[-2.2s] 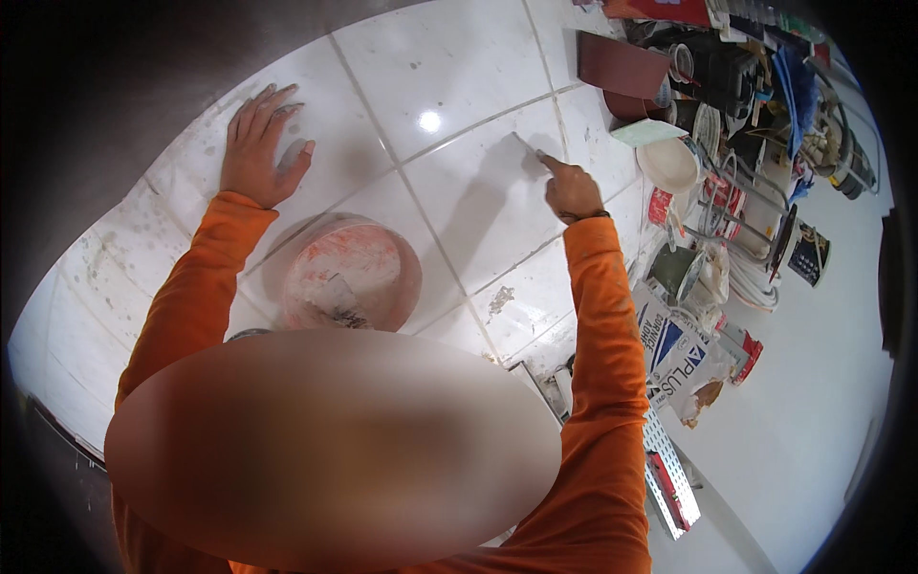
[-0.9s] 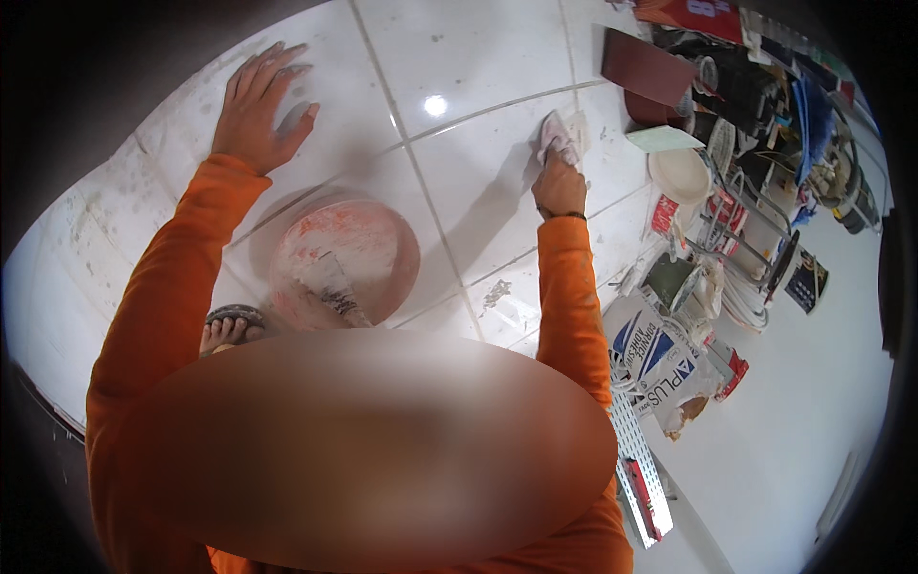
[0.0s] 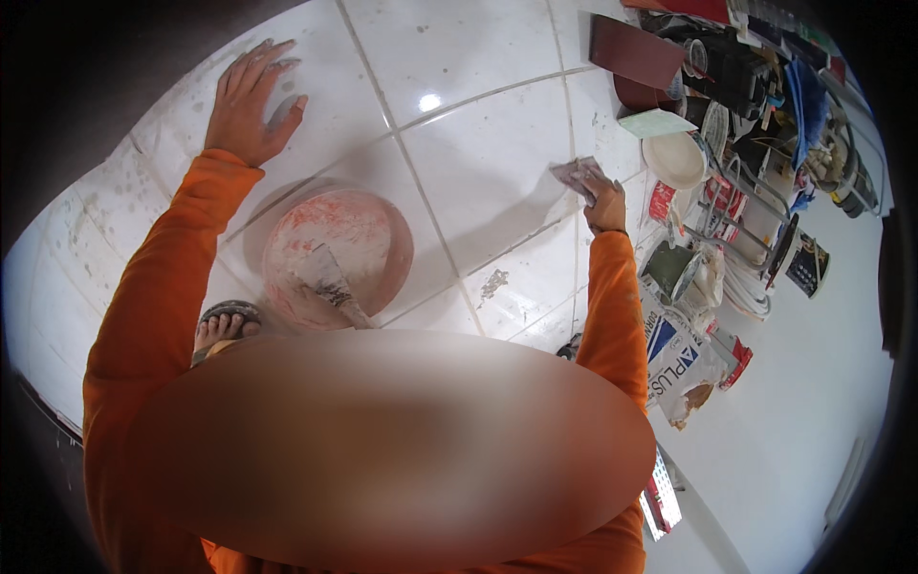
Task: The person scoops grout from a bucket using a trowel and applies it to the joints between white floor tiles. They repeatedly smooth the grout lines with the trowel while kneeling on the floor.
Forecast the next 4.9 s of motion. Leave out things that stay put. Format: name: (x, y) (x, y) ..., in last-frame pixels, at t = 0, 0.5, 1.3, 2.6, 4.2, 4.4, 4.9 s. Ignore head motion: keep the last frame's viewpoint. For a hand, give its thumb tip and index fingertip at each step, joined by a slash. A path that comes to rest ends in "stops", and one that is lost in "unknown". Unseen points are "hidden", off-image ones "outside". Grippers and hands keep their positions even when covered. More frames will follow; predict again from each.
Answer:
red plastic-wrapped grout spreader: (578, 175) (565, 117) (582, 160) (420, 345) (339, 305) (346, 281) (326, 219)
metal putty knife: (334, 290) (334, 290) (334, 290) (363, 342) (422, 398) (400, 409) (425, 321)
left hand: (296, 95)/(296, 62) (297, 90)/(300, 57) (296, 96)/(294, 64) (335, 308)/(349, 272) (323, 321)/(323, 286) (326, 299)/(326, 262) (302, 237)/(300, 217)
right hand: (593, 201)/(579, 172) (551, 140)/(571, 120) (598, 189)/(583, 157) (397, 358)/(406, 335) (385, 372)/(395, 364) (370, 383)/(377, 376) (414, 306)/(406, 293)

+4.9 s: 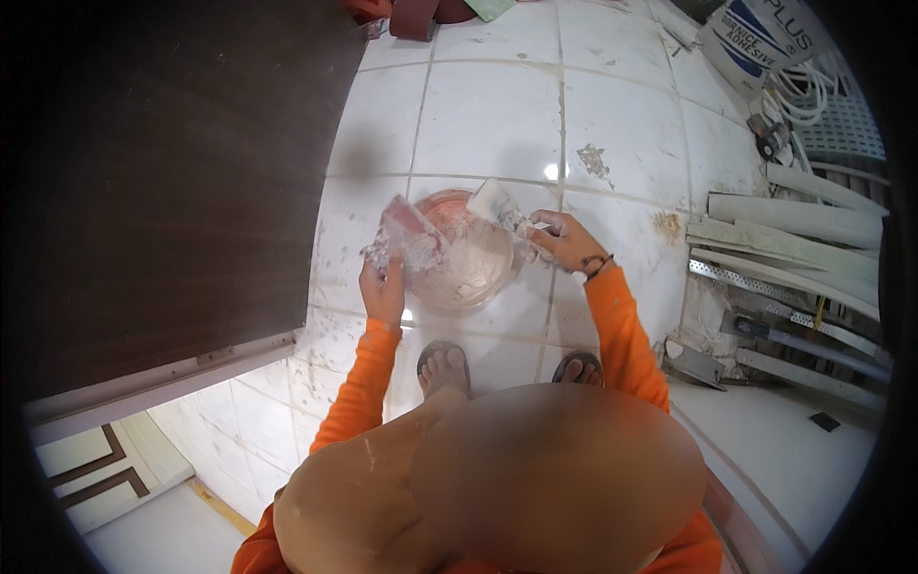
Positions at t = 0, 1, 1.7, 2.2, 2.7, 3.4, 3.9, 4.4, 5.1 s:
red plastic-wrapped grout spreader: (407, 237) (422, 215) (399, 245) (414, 252) (369, 233) (395, 246) (367, 244) (411, 275) (322, 229)
metal putty knife: (512, 220) (565, 199) (500, 245) (479, 284) (504, 257) (520, 226) (440, 328) (470, 257) (374, 235)
left hand: (400, 253)/(400, 251) (416, 229)/(414, 225) (368, 245)/(384, 225) (384, 253)/(405, 232) (336, 247)/(344, 219) (378, 267)/(373, 255) (361, 234)/(383, 245) (409, 249)/(432, 244) (303, 238)/(314, 234)
right hand: (528, 231)/(526, 234) (571, 205)/(585, 208) (517, 266)/(515, 235) (498, 271)/(507, 304) (530, 256)/(509, 259) (544, 222)/(520, 224) (452, 312)/(428, 314) (487, 250)/(466, 256) (386, 211)/(386, 215)

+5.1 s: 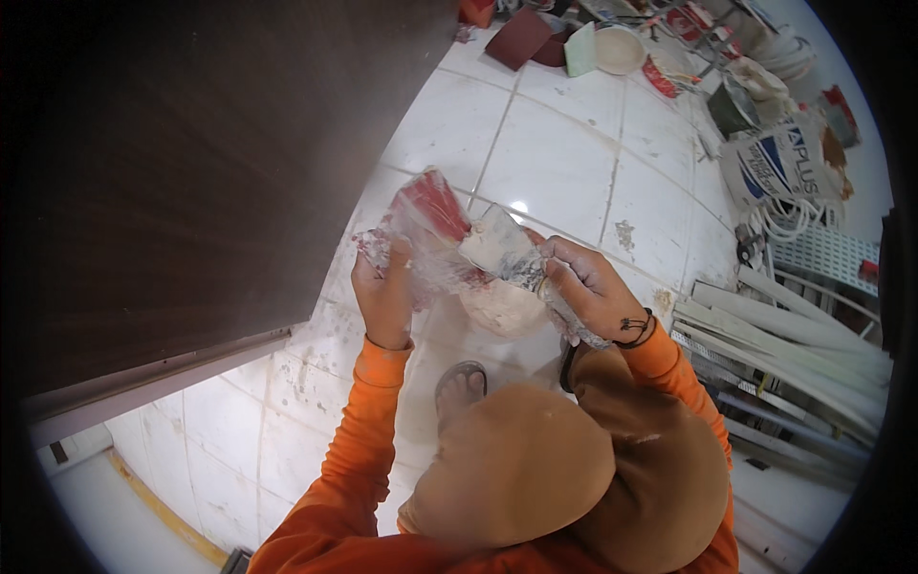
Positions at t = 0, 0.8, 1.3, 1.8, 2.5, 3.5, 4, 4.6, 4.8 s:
red plastic-wrapped grout spreader: (422, 234) (472, 262) (464, 261) (478, 244) (476, 202) (517, 185) (469, 207) (487, 242) (478, 241)
metal putty knife: (529, 270) (558, 276) (575, 263) (549, 300) (492, 283) (514, 285) (549, 284) (537, 250) (542, 250)
left hand: (399, 237)/(401, 235) (461, 276)/(455, 265) (455, 275)/(449, 265) (469, 262)/(465, 266) (466, 221)/(456, 223) (511, 194)/(506, 192) (440, 209)/(443, 205) (457, 236)/(469, 226) (455, 238)/(467, 226)
right hand: (552, 253)/(534, 252) (586, 283)/(580, 275) (595, 277)/(590, 268) (572, 297)/(570, 295) (522, 295)/(513, 280) (545, 267)/(523, 265) (581, 269)/(554, 266) (567, 258)/(555, 241) (569, 261)/(558, 243)

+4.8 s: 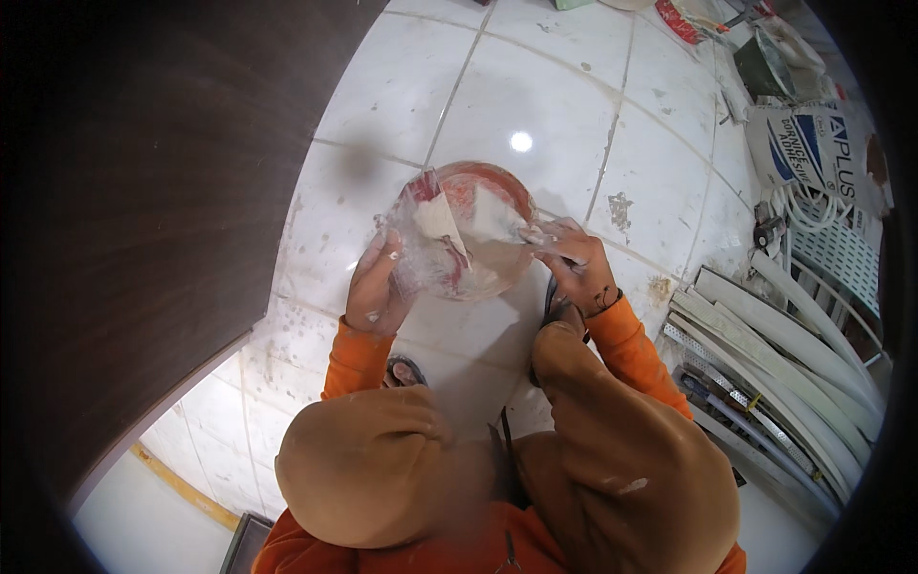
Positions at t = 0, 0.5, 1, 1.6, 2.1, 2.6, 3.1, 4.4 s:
red plastic-wrapped grout spreader: (426, 235) (402, 221) (497, 217) (553, 95) (482, 11) (439, 71) (464, 23) (455, 40)
metal putty knife: (519, 230) (514, 247) (552, 263) (511, 255) (378, 315) (310, 350) (315, 342) (315, 342)
round red grout bucket: (472, 231) (472, 231) (472, 231) (468, 227) (347, 303) (293, 372) stops
left hand: (394, 235)/(414, 214) (371, 225)/(388, 201) (469, 254)/(484, 241) (431, 267)/(417, 246) (328, 363)/(327, 345) (308, 427)/(305, 417) (311, 433)/(314, 425) (425, 377)/(413, 363)
right hand: (543, 258)/(529, 237) (539, 277)/(532, 268) (495, 268)/(491, 239) (563, 102)/(557, 85) (491, 24)/(493, 8) (464, 84)/(452, 75) (487, 31)/(480, 21) (473, 52)/(453, 40)

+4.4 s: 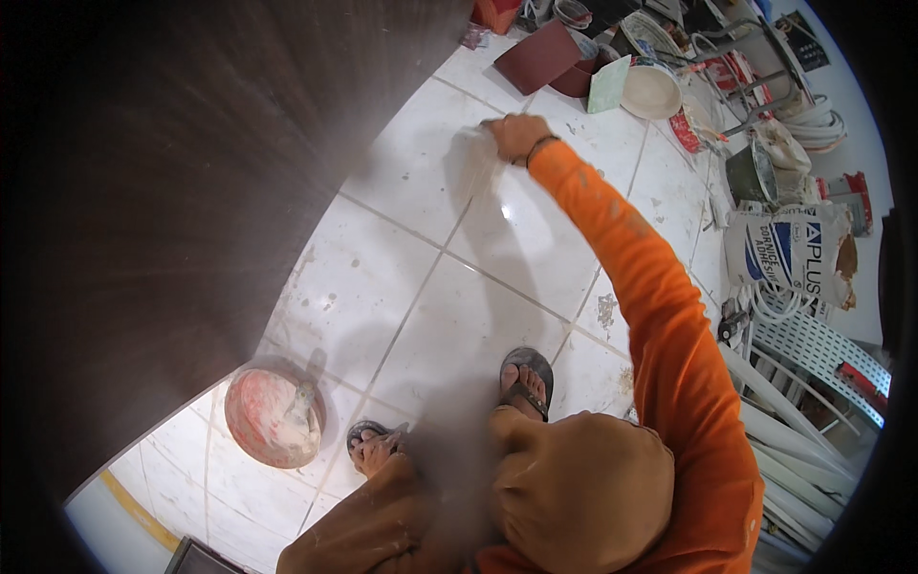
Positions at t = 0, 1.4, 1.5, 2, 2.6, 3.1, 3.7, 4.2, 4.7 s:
red plastic-wrapped grout spreader: (489, 126) (437, 241) (422, 289) (361, 209) (359, 202) (445, 234) (382, 226) (493, 284) (403, 280)
right hand: (504, 143)/(486, 125) (452, 263)/(438, 245) (437, 307)/(420, 286) (355, 242)/(349, 222) (387, 196)/(362, 201) (492, 250)/(457, 230) (411, 229)/(385, 228) (523, 286)/(488, 284) (411, 295)/(381, 280)

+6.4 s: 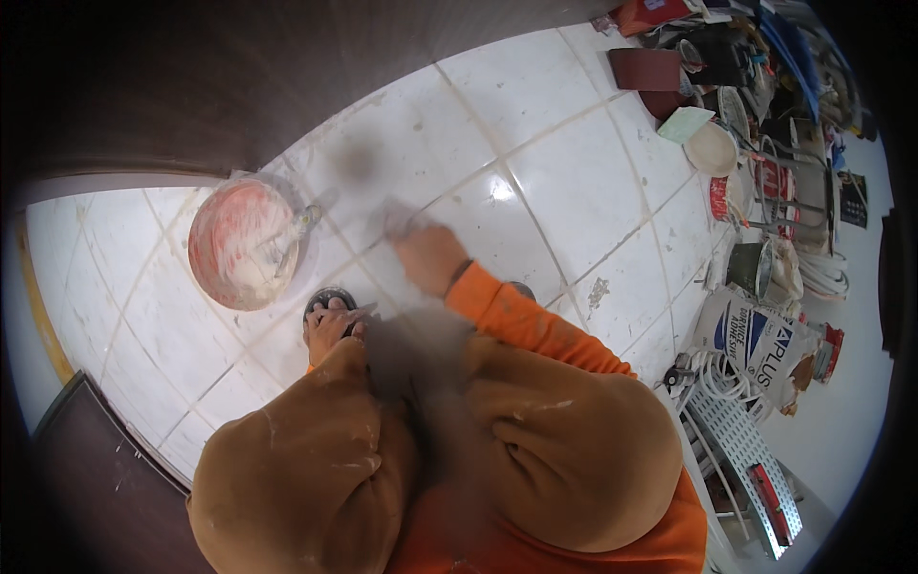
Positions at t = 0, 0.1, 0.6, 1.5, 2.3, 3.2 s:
red plastic-wrapped grout spreader: (402, 221) (395, 247) (499, 203) (428, 210) (386, 223) (428, 189)
right hand: (408, 246)/(395, 223) (419, 259)/(393, 242) (528, 216)/(502, 194) (449, 238)/(427, 217) (397, 258)/(379, 231) (435, 230)/(425, 198)

